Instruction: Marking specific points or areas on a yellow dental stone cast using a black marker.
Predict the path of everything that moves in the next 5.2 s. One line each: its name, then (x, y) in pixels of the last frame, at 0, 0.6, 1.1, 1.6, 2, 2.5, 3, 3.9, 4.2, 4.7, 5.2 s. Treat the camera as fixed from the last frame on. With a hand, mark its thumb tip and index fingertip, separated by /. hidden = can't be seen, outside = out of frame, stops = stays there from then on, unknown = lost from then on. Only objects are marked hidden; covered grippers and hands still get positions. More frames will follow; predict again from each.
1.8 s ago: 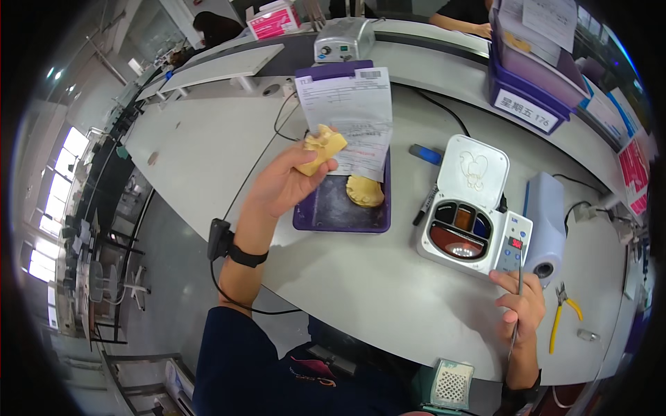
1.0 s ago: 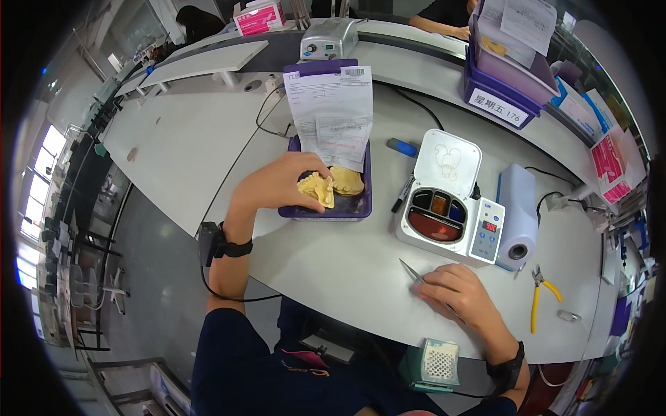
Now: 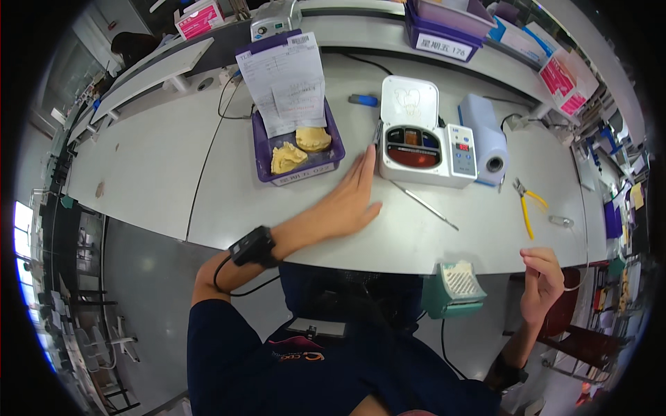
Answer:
yellow dental stone cast: (287, 158) (287, 158) (287, 158) (287, 158) (287, 158) (287, 158) (301, 155) (362, 212) (358, 215) (358, 213) (367, 210)
black marker with white barrel: (376, 139) (351, 214) (362, 222) (350, 266) (354, 267) (356, 236) (369, 224) (398, 230) (394, 231) (395, 230) (401, 228)
black marker cap: (366, 169) (355, 194) (335, 214) (331, 248) (290, 217) (244, 186) hidden hidden (238, 187) stops
left hand: (382, 199)/(377, 153) (343, 271)/(347, 246) (343, 234)/(336, 210) (336, 249)/(328, 242) (306, 214)/(290, 219) (252, 191)/(245, 177) (302, 169)/(298, 139) (303, 120)/(282, 89) (263, 84)/(254, 81) (266, 83)/(267, 90) (131, 155)/(256, 120)
right hand: (527, 262)/(526, 259) (364, 241)/(349, 225) (351, 225)/(351, 215) (334, 248)/(322, 234) (352, 265)/(350, 256) (358, 230)/(357, 224) (364, 219)/(365, 214) (350, 225)/(381, 235) (344, 224)/(379, 235) (347, 225)/(379, 235) (352, 221)/(384, 233)

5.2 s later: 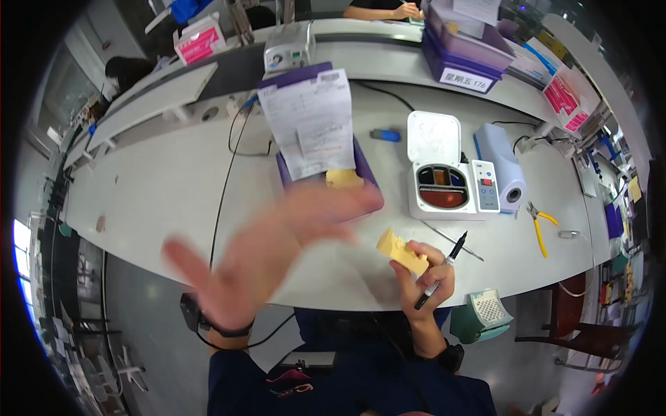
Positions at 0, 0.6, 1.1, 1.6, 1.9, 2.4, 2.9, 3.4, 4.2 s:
yellow dental stone cast: (403, 253) (400, 250) (405, 252) (403, 251) (408, 250) (395, 260) (386, 250) (377, 250) (377, 252)
black marker with white barrel: (441, 271) (442, 271) (445, 272) (442, 270) (447, 271) (437, 265) (428, 262) (427, 280) (424, 280)
left hand: (160, 235)/(326, 192) (183, 407)/outside outside outside (338, 343)/(364, 277) (394, 277)/(409, 227) (388, 263)/(397, 236) (382, 263)/(395, 235) (383, 263)/(399, 240)
right hand: (389, 265)/(422, 274) (394, 261)/(425, 273) (396, 261)/(428, 272) (392, 261)/(425, 270) (397, 260)/(431, 272) (390, 273)/(425, 276) (423, 259)/(423, 236) (405, 268)/(407, 260) (400, 266)/(405, 258)

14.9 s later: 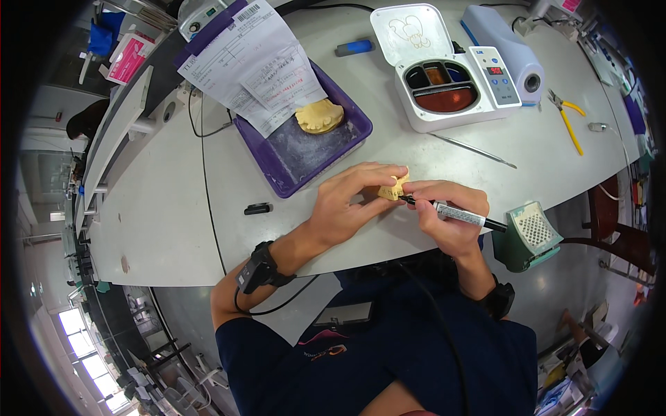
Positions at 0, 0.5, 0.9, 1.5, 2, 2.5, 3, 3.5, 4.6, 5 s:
yellow dental stone cast: (393, 187) (313, 141) (285, 108) (283, 120) (282, 131) stops
yellow dental stone cast: (319, 115) (319, 115) (319, 115) (324, 111) (294, 95) (389, 183) (389, 190) stops
black marker with white barrel: (454, 212) (476, 206) (468, 201) (466, 200) (476, 201) (495, 204) (445, 223) (442, 216) stops
left hand: (395, 201)/(394, 179) (326, 161)/(306, 137) (292, 121)/(281, 96) (344, 121)/(305, 94) (297, 110)/(294, 79) (419, 197)/(419, 167) (408, 197)/(416, 168) (405, 198)/(419, 169) (404, 197)/(415, 167) (406, 197)/(415, 165)
right hand: (418, 203)/(418, 195) (448, 188)/(448, 180) (435, 187)/(437, 179) (434, 186)/(434, 180) (448, 183)/(449, 177) (477, 185)/(479, 175) (411, 211)/(411, 202) (413, 207)/(413, 192) (413, 200)/(415, 190) (412, 201)/(413, 192)

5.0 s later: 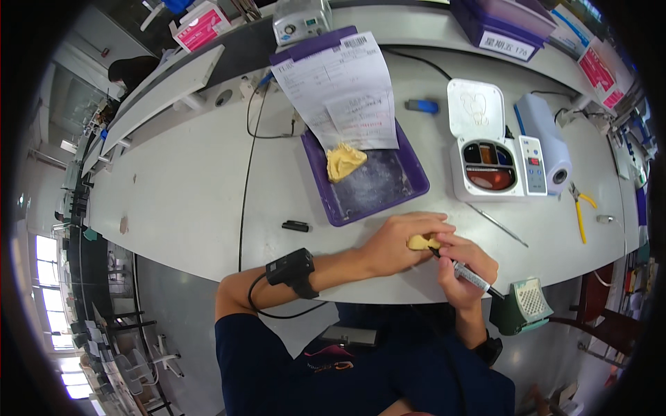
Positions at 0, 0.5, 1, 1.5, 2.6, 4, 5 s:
black marker with white barrel: (466, 272) (465, 272) (464, 272) (468, 267) (513, 307) (469, 268) (464, 273)
left hand: (433, 252)/(449, 227) (432, 251)/(449, 227) (432, 251)/(439, 220) (438, 263)/(434, 236) (429, 255)/(425, 246) (437, 253)/(448, 229) (432, 253)/(448, 230)
right hand: (440, 257)/(444, 249) (438, 256)/(443, 248) (441, 254)/(442, 246) (438, 257)/(451, 256) (468, 321)/(499, 313) (445, 257)/(448, 247) (441, 258)/(442, 249)

